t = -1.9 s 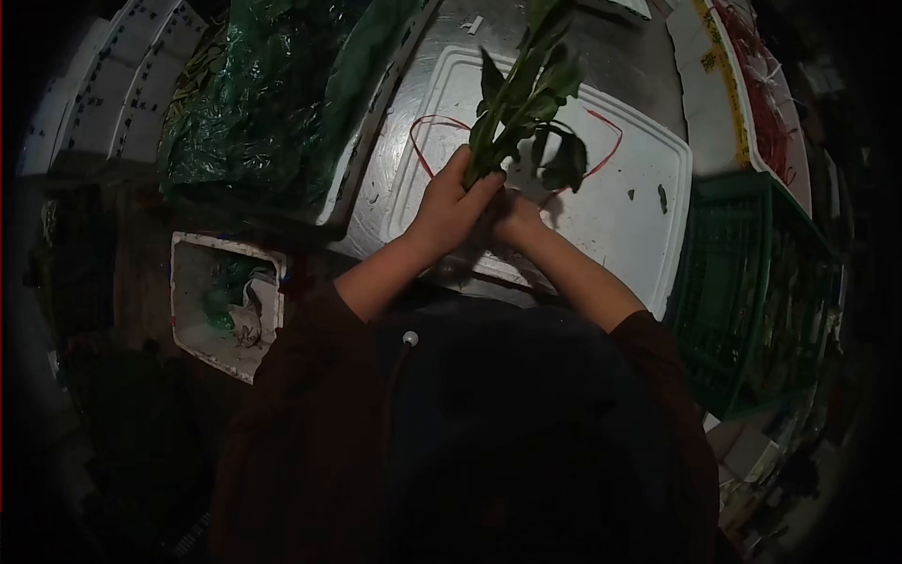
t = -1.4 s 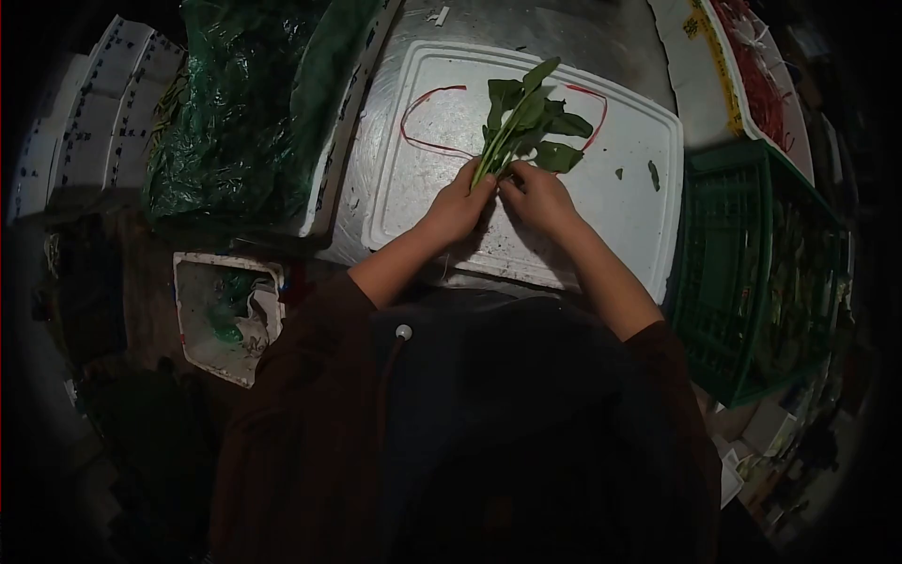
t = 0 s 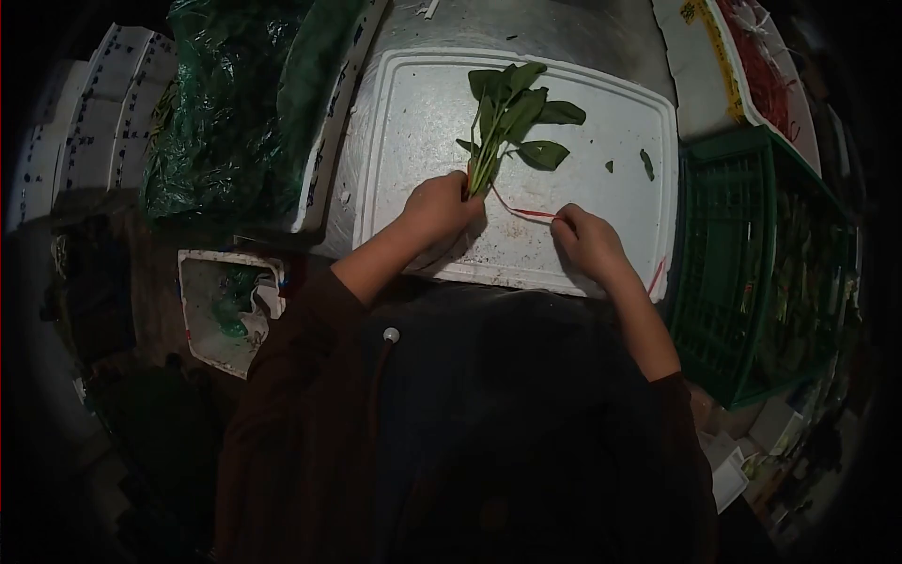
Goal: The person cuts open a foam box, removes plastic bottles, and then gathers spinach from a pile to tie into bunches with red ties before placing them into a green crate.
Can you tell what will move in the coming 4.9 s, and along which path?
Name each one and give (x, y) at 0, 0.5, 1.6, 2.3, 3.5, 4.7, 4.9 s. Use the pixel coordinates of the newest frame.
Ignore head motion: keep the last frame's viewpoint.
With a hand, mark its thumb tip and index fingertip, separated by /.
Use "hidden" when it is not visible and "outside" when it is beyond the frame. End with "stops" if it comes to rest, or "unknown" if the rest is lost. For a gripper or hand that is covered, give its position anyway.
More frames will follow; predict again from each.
small spinach bunch: (505, 127) (173, 224) stops
red tie: (521, 213) (525, 173) (469, 158) stops
green plastic sheet: (242, 120) (242, 120) (190, 146) (301, 151) (129, 297) stops
medium spinach bunch: hidden hidden hidden hidden (196, 143) (139, 193) (144, 185)
left hand: (484, 200)/(462, 192) (453, 184)/(442, 180) (158, 229)/(146, 222) (281, 280)/(287, 264) (137, 208)/(164, 205) (116, 207)/(116, 199) (123, 205)/(132, 199)
right hand: (559, 226)/(564, 224) (615, 205)/(625, 181) (183, 65)/(150, 75) (350, 97)/(344, 96) (149, 156)/(166, 124) (112, 182)/(124, 179) (108, 179)/(121, 175)

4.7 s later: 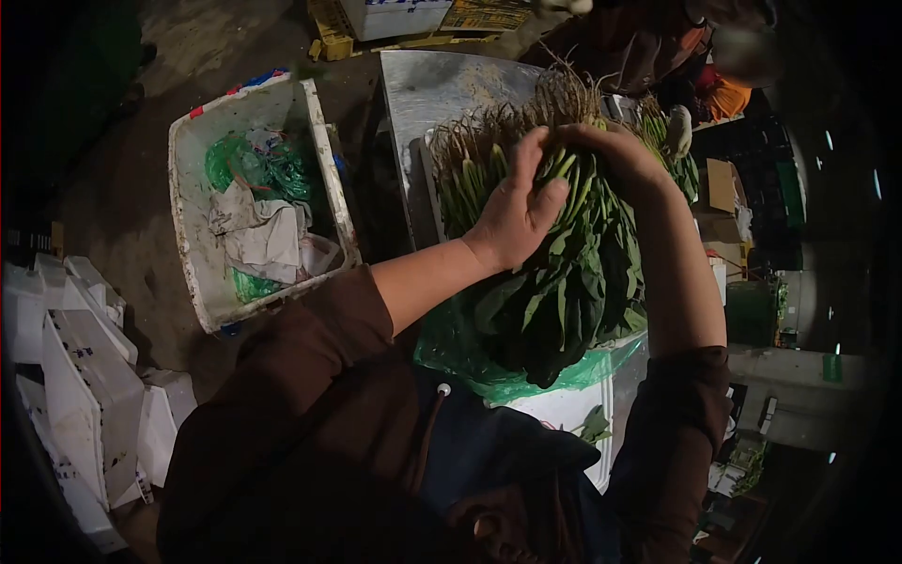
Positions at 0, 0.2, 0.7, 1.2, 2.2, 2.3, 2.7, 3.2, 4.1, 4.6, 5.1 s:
red tie: (551, 435) (551, 435) (551, 435) (551, 435) (551, 435) (551, 435) (551, 435) (551, 435) (569, 452) (556, 527) (556, 527)
medium spinach bunch: (571, 233) (572, 232) (579, 233) (592, 240) (660, 284) (672, 287) (756, 365) (689, 447) (621, 485) (573, 473) (572, 474)
left hand: (567, 184)/(547, 133) (541, 158)/(512, 128) (553, 139)/(572, 159) (588, 146)/(583, 137) (626, 193)/(634, 178) (617, 194)/(622, 179) (609, 194)/(615, 176) (614, 447)/(626, 431) (550, 424)/(550, 412) (560, 461)/(545, 446) (549, 497)/(549, 479)
right hand: (575, 125)/(556, 130) (586, 125)/(566, 127) (585, 125)/(571, 128) (627, 129)/(605, 127) (743, 210)/(715, 188) (769, 227)/(737, 199) (844, 403)/(845, 364) (738, 488)/(740, 472) (610, 476)/(623, 475) (539, 504)/(564, 498) (553, 497)/(543, 490)

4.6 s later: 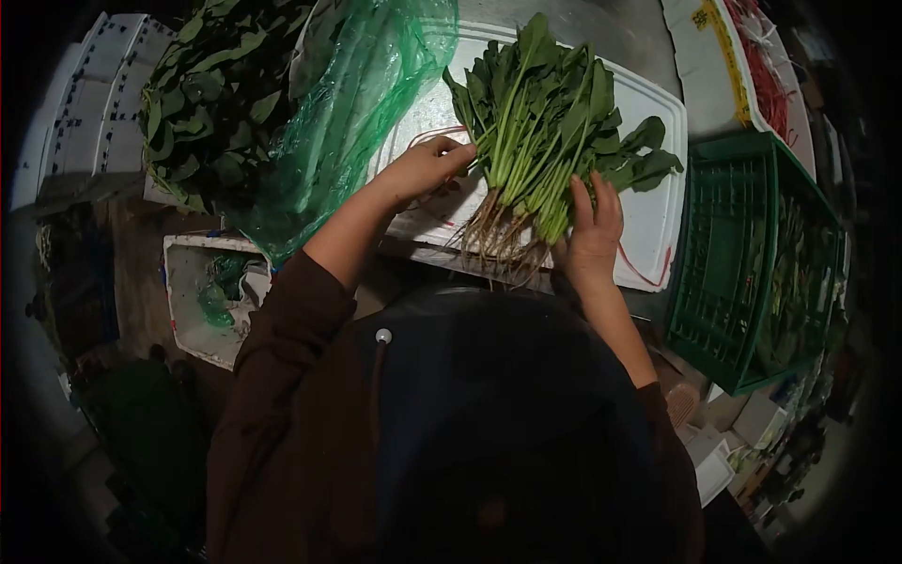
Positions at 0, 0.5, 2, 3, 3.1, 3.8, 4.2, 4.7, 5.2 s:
left hand: (477, 155)/(468, 159) (541, 204)/(519, 183) (497, 158)/(470, 114) (521, 171)/(511, 155) (515, 189)/(504, 172) (497, 159)/(487, 158) (515, 174)/(498, 148) (535, 172)/(506, 145) (504, 184)/(472, 164)
right hand: (571, 222)/(573, 181) (583, 194)/(579, 196) (541, 200)/(604, 177) (544, 198)/(606, 171) unknown

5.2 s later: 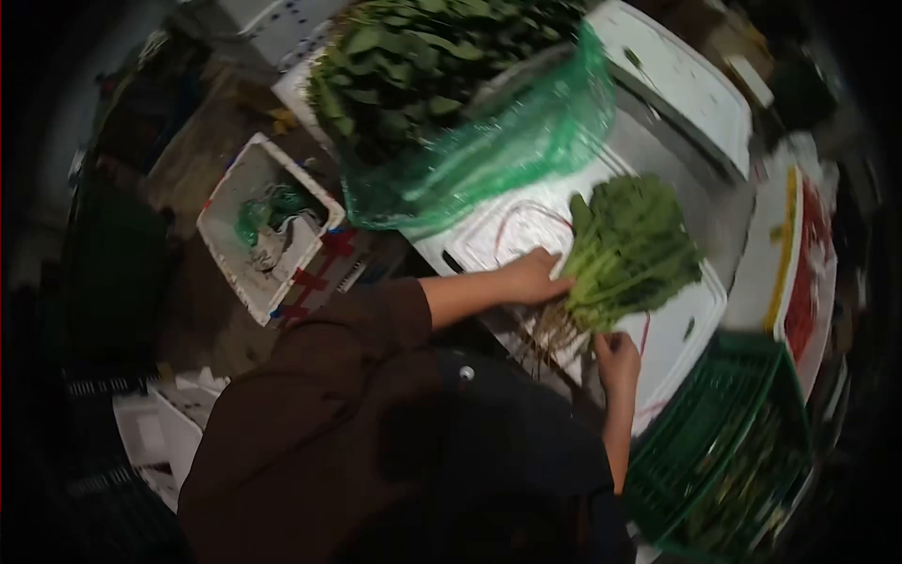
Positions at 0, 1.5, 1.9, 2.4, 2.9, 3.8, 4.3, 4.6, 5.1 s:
medium spinach bunch: (620, 261) (535, 177) (535, 177) (535, 177) (535, 177) (535, 177) (535, 177) (535, 177) hidden
large spinach bunch: hidden (390, 62) (386, 63) (362, 54) (345, 30) outside (621, 115) (703, 177) (635, 259)
left hand: (570, 282)/(553, 256) (322, 55)/(325, 73) (319, 57)/(317, 70) (301, 47)/(309, 68) (317, 19)/(300, 20) outside (660, 84)/outside (718, 183)/(758, 98) (594, 255)/(638, 264)
right hand: (598, 335)/(608, 343) (349, 33)/(373, 14) (332, 40)/(366, 19) (302, 28)/(323, 23) (300, 4)/outside outside (690, 85)/(707, 76) (720, 195)/(753, 150) (647, 306)/(642, 274)

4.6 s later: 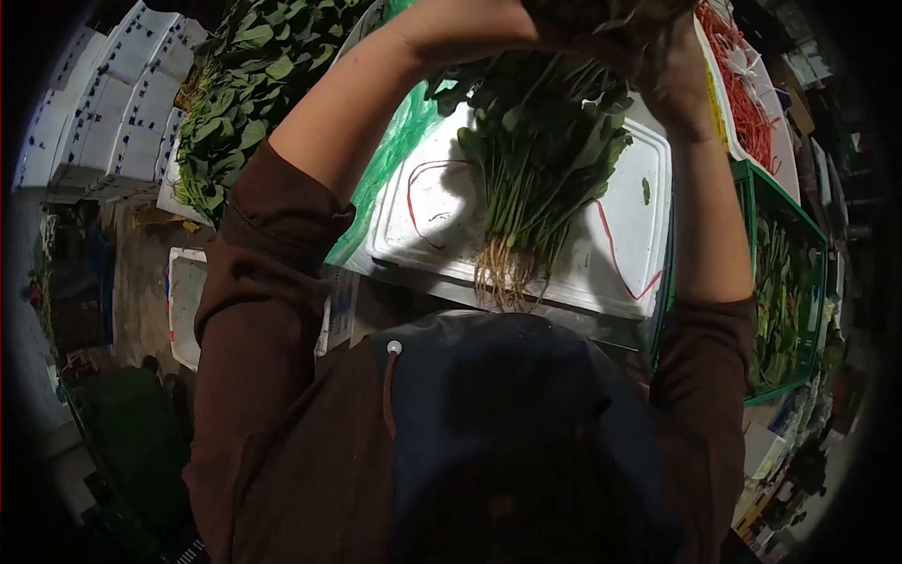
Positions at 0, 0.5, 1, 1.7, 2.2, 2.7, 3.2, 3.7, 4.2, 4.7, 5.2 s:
red tie: (600, 211) (600, 211) (600, 211) (600, 211) (600, 211) (600, 211) (600, 211) (600, 211) (600, 211) (442, 176) (441, 165)
large spinach bunch: (564, 49) (550, 159) (547, 162) (543, 168) (543, 168) (543, 168) (553, 182) (541, 183) (540, 183) (550, 186) (551, 173)
single spinach sprig: hidden (554, 54) (554, 54) (554, 54) (549, 46) (646, 35) hidden hidden hidden hidden hidden
left hand: (578, 49)/outside (504, 183)/(551, 168) (510, 216)/(520, 172) (551, 250)/(562, 205) (548, 251)/(560, 204) (550, 251)/(561, 205) (514, 225)/(527, 184) (471, 169)/(464, 174) (444, 171)/(453, 178) (426, 180)/(420, 169) (427, 170)/(434, 160)
right hand: (591, 58)/outside (585, 200)/(560, 175) (585, 244)/(561, 210) (606, 65)/(599, 51) (577, 72)/(579, 68) (659, 58)/(655, 79) (606, 221)/(609, 235) (581, 226)/(596, 221) (609, 225)/(611, 226) (593, 248)/(603, 249) (619, 259)/(622, 253)

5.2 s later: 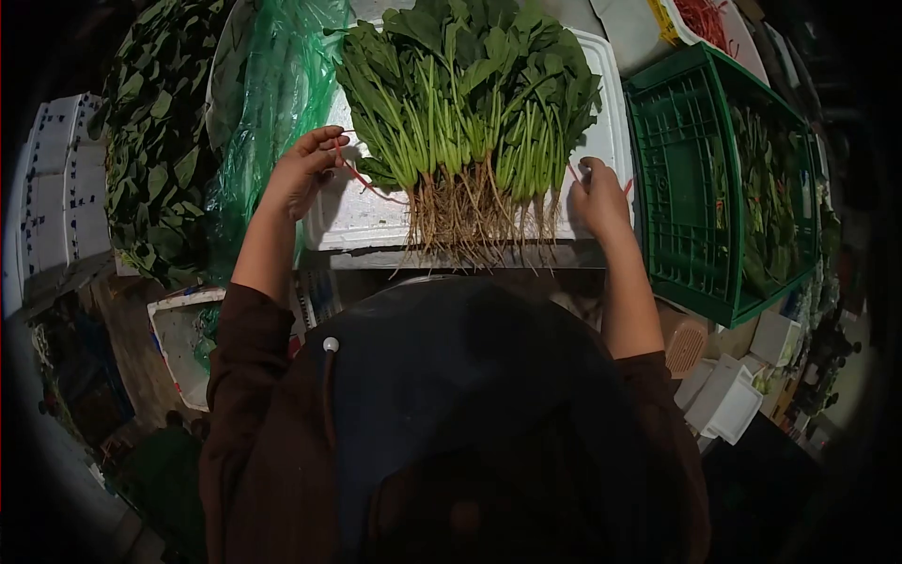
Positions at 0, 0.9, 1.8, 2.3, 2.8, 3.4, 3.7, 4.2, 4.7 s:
red tie: (350, 134) (574, 164) (455, 78) (475, 83) (472, 58) (479, 80) (483, 84) (471, 86) (492, 97)
left hand: (335, 146)/(340, 132) (310, 112)/(332, 114) (466, 77)/(468, 88) (478, 62)/(466, 92) (478, 65)/(467, 100) (476, 74)/(460, 107) (482, 78)/(467, 110) (470, 78)/(471, 98) (461, 84)/(470, 77)
right hand: (579, 178)/(582, 170) (621, 184)/(615, 180) (426, 19)/outside (479, 195)/(510, 192) (510, 51)/(505, 26) (488, 155)/(513, 161) (491, 136)/(513, 150) (497, 107)/(517, 108) (492, 72)/(482, 85)

